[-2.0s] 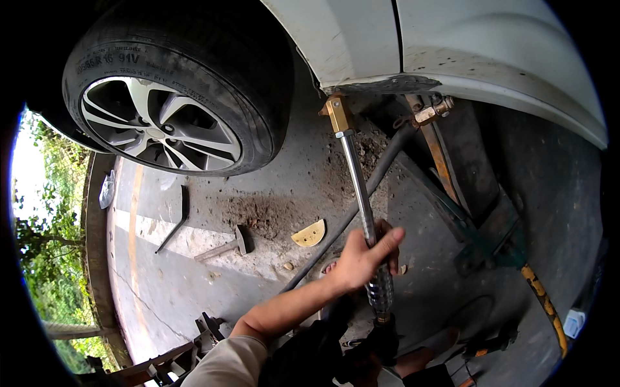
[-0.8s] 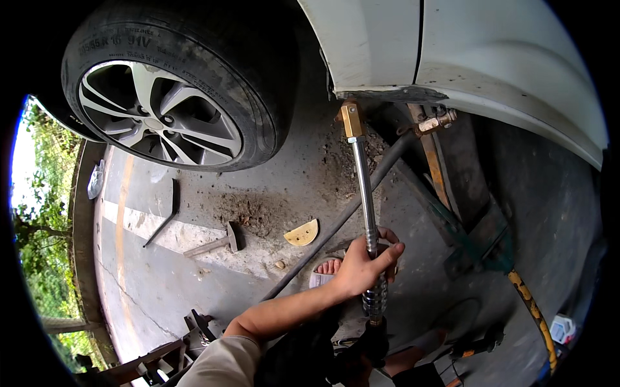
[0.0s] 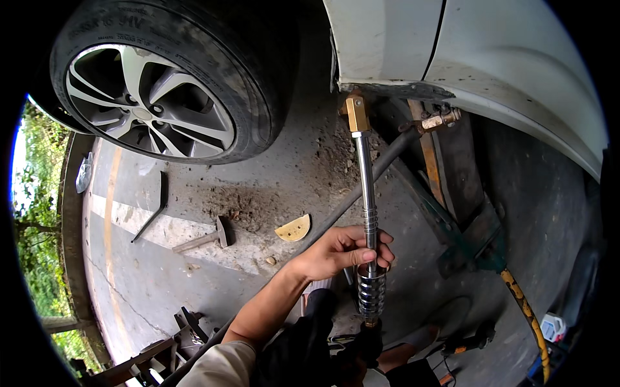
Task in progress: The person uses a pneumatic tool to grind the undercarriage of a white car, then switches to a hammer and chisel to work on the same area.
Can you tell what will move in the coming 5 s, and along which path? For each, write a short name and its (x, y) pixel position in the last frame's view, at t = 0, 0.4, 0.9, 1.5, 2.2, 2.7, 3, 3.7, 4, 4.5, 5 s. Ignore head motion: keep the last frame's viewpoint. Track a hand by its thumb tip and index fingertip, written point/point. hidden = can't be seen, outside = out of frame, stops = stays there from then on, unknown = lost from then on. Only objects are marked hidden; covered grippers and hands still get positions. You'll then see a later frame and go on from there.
chrome slide hammer rod with brass tip: (369, 211) (368, 204) (377, 211) (384, 210) (415, 209) (398, 211) (378, 220) (385, 203) (384, 199) (377, 195) (375, 197)
black pistol-grip welding gun: (367, 345) (369, 345) (369, 346) (371, 345) (379, 350) (374, 349) (369, 353) (373, 338) (372, 332) (366, 326) (362, 331)
left hand: (373, 251)/(388, 238) (397, 217)/(391, 232) (374, 250)/(390, 239) (373, 247)/(392, 236) (414, 244)/(390, 246) (405, 246)/(381, 261) (396, 242)/(370, 254) (400, 213)/(384, 230) (399, 209)/(378, 223) (388, 198)/(372, 222) (384, 199)/(367, 228)
right hand: (355, 346)/(351, 346) (356, 350)/(352, 350) (361, 346)/(356, 346) (364, 345)/(359, 346) (367, 351)/(362, 352) (364, 349)/(359, 350) (365, 353)/(359, 353) (366, 350)/(358, 351) (367, 343)/(357, 342) (363, 336)/(357, 338) (360, 343)/(351, 340)

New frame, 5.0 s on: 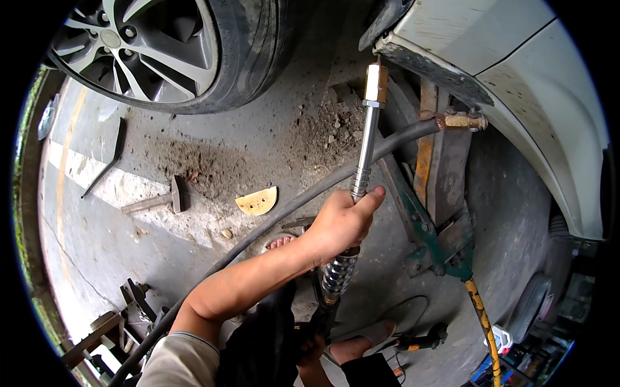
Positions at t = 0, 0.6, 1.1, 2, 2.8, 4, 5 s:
chrome slide hammer rod with brass tip: (360, 182) (368, 190) (367, 186) (380, 198) (402, 219) (479, 364) (532, 284)
black pistol-grip welding gun: (321, 322) (322, 324) (323, 323) (321, 329) (335, 354) outside hidden
left hand: (381, 189)/(357, 219) (383, 196)/(363, 226) (385, 190)/(364, 220) (404, 212)/(381, 242) (442, 243)/(413, 264) (518, 313)/(493, 352) (544, 316)/(543, 285)
right hand: (319, 335)/(309, 330) (317, 339)/(314, 333) (319, 337)/(307, 328) (322, 342)/(309, 339) (326, 339)/(318, 340) outside unknown

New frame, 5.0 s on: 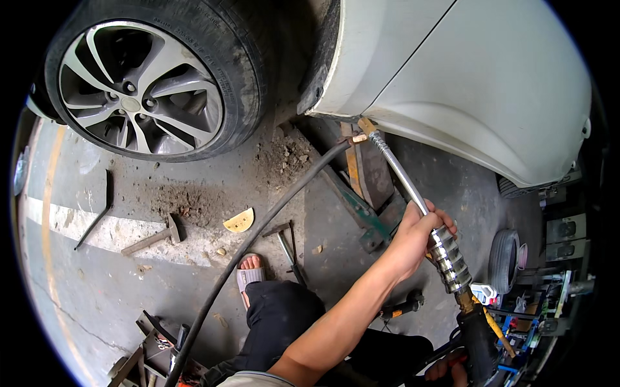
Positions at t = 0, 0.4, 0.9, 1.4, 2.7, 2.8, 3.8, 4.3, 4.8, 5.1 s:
chrome slide hammer rod with brass tip: (422, 208) (423, 209) (428, 207) (428, 206) (422, 211) (424, 211) (427, 214) (425, 211) (424, 214) (423, 223)
black pistol-grip welding gun: (479, 343) (482, 346) (487, 348) (489, 348) (485, 344) (486, 345) (487, 345) (485, 347) (483, 349) (487, 357)
left hand: (441, 222)/(433, 208) (442, 220)/(435, 208) (440, 205)/(438, 207) (428, 186)/(437, 205) (390, 144)/(409, 165) (392, 142)/(408, 161) (410, 155)/(421, 179) (398, 148)/(413, 172) (402, 144)/(405, 159) (435, 200)/(436, 219)

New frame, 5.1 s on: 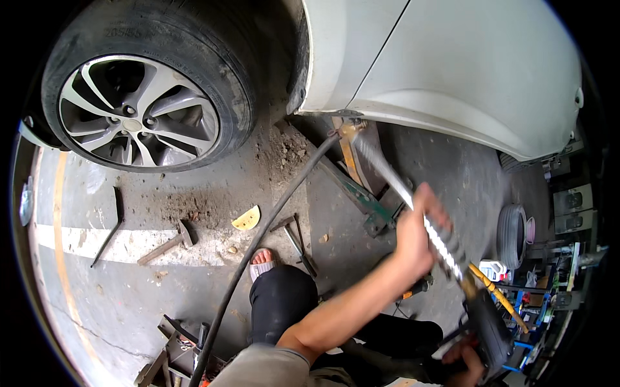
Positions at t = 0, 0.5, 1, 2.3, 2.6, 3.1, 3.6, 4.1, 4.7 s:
chrome slide hammer rod with brass tip: (412, 203) (422, 201) (412, 196) (419, 187) (418, 189) (412, 195) (412, 197) (415, 199) (399, 204)
black pistol-grip welding gun: (489, 331) (479, 329) (483, 322) (491, 317) (488, 322) (476, 337) (475, 336) (474, 337) (444, 347)
left hand: (421, 181)/(424, 198) (420, 175)/(429, 203) (412, 173)/(423, 200) (416, 165)/(429, 189) (416, 166)/(425, 191) (412, 168)/(416, 193) (413, 169)/(416, 194) (412, 168)/(418, 193) (399, 176)/(397, 201)
right hand: (469, 352)/(466, 341) (459, 353)/(458, 343) (461, 347)/(463, 337) (471, 343)/(474, 336) (468, 348)/(466, 339) (455, 362)/(457, 353) (449, 364)/(455, 356) (449, 363)/(453, 356) (417, 364)/(415, 362)

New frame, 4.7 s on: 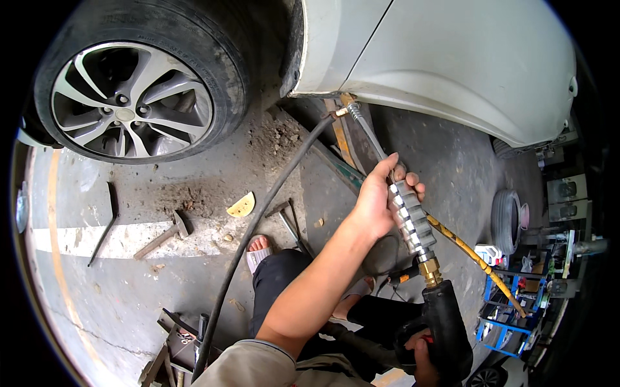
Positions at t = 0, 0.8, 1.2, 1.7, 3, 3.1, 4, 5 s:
chrome slide hammer rod with brass tip: (396, 182) (384, 188) (415, 236) (372, 254) (439, 289) (438, 288) (368, 316) (371, 324)
black pistol-grip welding gun: (447, 327) (426, 310) (365, 290) (332, 281) hidden hidden (374, 281) (375, 284)
left hand: (396, 154)/(394, 178) (397, 167)/(391, 193) (435, 246)/(411, 268) (422, 267)/(404, 279) (438, 274)/(422, 280) (438, 274)/(422, 279) (361, 305)/(345, 302) (364, 306)/(357, 293)
right hand: (420, 345)/(419, 343) (416, 321)/(411, 315) (373, 273)/(357, 271) (353, 274)/(346, 271) (496, 305)/(498, 305) (496, 304)/(497, 303) (369, 361)/(389, 343) (389, 359)/(393, 333)

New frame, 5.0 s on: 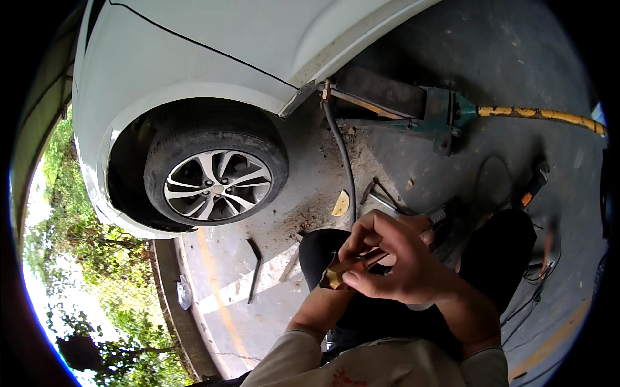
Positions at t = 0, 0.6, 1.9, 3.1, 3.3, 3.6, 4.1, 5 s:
chrome slide hammer rod with brass tip: (383, 252) (413, 191) (439, 188) (353, 190) (319, 209) (300, 205) (274, 210) (285, 213)
black pistol-grip welding gun: (448, 215) hidden hidden (437, 187) (437, 187) (437, 187) (434, 185) (392, 261)
left hand: (402, 238)/(402, 229) (441, 166)/(443, 184) (459, 165)/(465, 179) (318, 157)/(348, 194) (269, 177)/(295, 208) (274, 190)/(304, 211) (246, 200)/(271, 213) (253, 199)/(281, 216)
right hand: (350, 279)/(352, 245) (407, 205)/(415, 197) (447, 189)/(454, 186) (481, 227)/(473, 234) (474, 234)/(468, 236) (452, 220)/(453, 223) (450, 202)/(449, 203) (434, 247)/(437, 235)

